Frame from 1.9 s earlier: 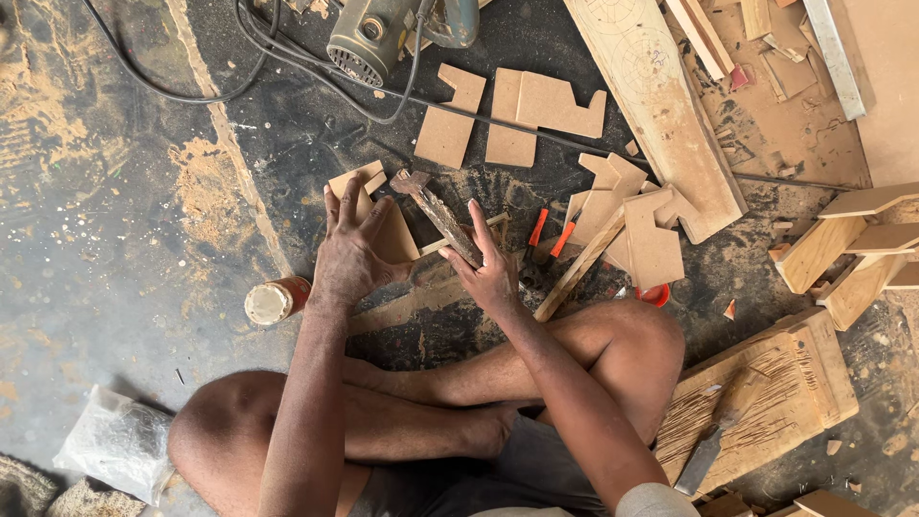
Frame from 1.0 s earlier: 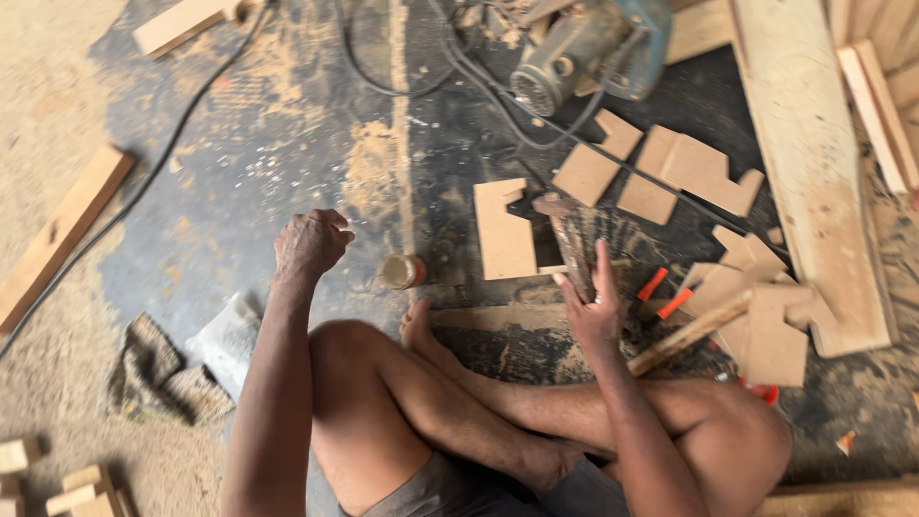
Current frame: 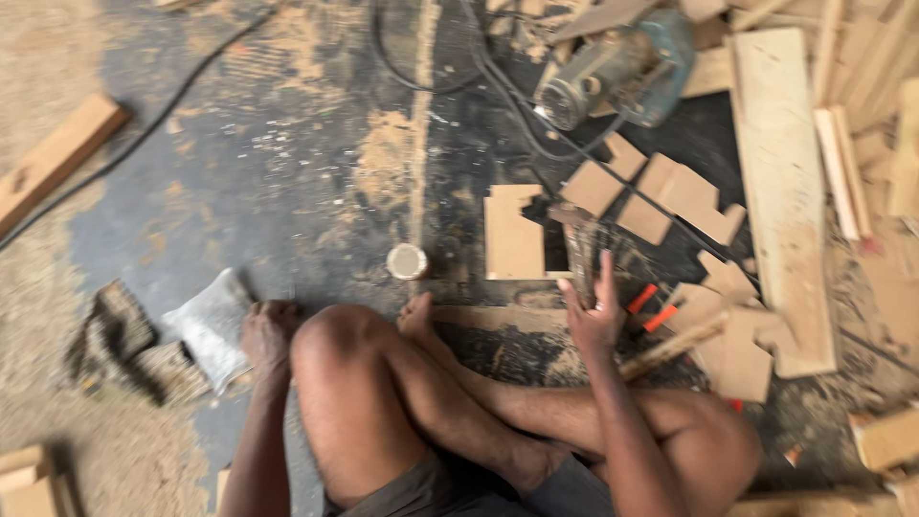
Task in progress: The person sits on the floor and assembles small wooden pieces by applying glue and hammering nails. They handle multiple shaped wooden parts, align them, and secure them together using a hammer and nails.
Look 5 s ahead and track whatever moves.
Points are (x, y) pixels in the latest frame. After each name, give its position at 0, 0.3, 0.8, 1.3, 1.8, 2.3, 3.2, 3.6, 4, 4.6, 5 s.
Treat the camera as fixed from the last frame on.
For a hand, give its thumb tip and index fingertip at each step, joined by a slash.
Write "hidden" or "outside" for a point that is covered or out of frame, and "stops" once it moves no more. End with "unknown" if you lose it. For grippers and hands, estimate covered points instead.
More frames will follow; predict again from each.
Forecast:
wooden-handled claw hammer: (580, 251) (572, 254) (570, 252) (564, 251) (559, 252) (556, 254) (558, 257) (558, 258) (559, 256) (570, 276) (568, 310)
left hand: (297, 302)/(287, 299) (306, 298)/(281, 293) (291, 299)/(286, 294) (312, 283)/(312, 278) (503, 275)/(513, 269) (512, 277)/(513, 266) (508, 278)/(504, 265) (507, 278)/(503, 264) (508, 278)/(504, 265) (517, 281)/(514, 268) (517, 282)/(515, 268)
right hand: (564, 284)/(607, 251) (559, 285)/(605, 254) (557, 286)/(601, 255) (555, 287)/(598, 257) (553, 288)/(596, 258) (548, 289)/(592, 261) (551, 292)/(593, 263) (551, 291)/(593, 263) (551, 291)/(592, 263) (560, 313)/(593, 287) (573, 355)/(595, 320)

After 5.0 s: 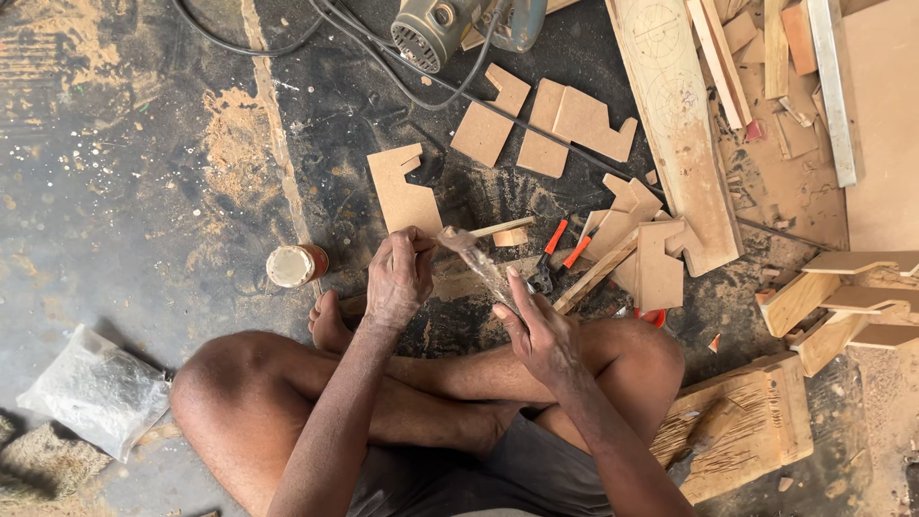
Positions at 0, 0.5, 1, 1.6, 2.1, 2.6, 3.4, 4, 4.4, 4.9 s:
wooden-handled claw hammer: (482, 266) (483, 264) (500, 257) (489, 263) (490, 262) (488, 263) (492, 265) (455, 195) (449, 207) (451, 208)
left hand: (425, 249)/(417, 236) (428, 247)/(417, 232) (430, 246)/(419, 231) (433, 252)/(421, 230) (431, 248)/(425, 231) (434, 250)/(440, 238) (432, 248)/(435, 245) (415, 248)/(422, 231) (428, 217)/(401, 206) (428, 217)/(410, 206)
right hand: (497, 310)/(511, 269) (503, 308)/(513, 269) (509, 300)/(519, 261) (505, 307)/(517, 266) (504, 306)/(517, 265) (504, 307)/(518, 266) (501, 305)/(512, 265) (446, 247)/(492, 194) stops

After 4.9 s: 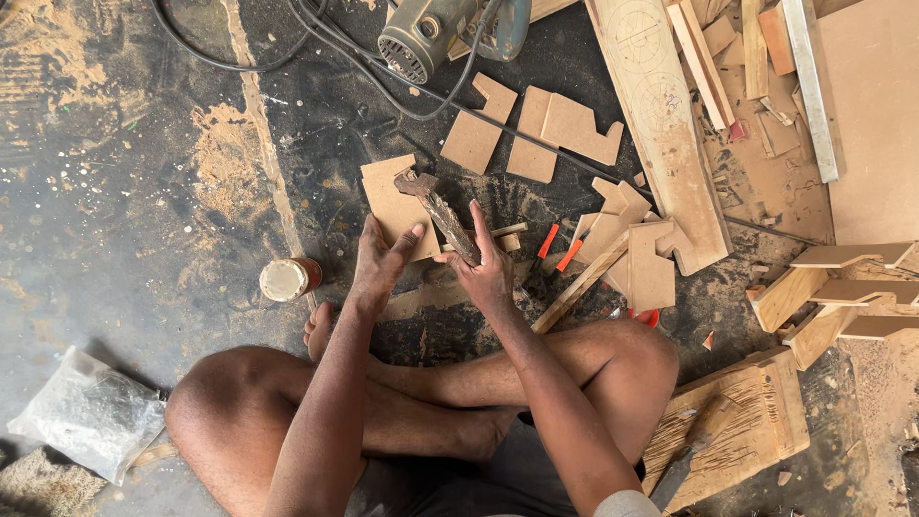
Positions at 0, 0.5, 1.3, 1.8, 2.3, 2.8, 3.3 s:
wooden-handled claw hammer: (442, 215) (482, 222) (465, 275) (493, 279) (464, 277) (482, 276) (475, 277)
right hand: (439, 253)/(478, 204) (486, 265)/(504, 230) (487, 323)/(493, 284) (497, 323)/(510, 289) (489, 317)/(502, 282) stops

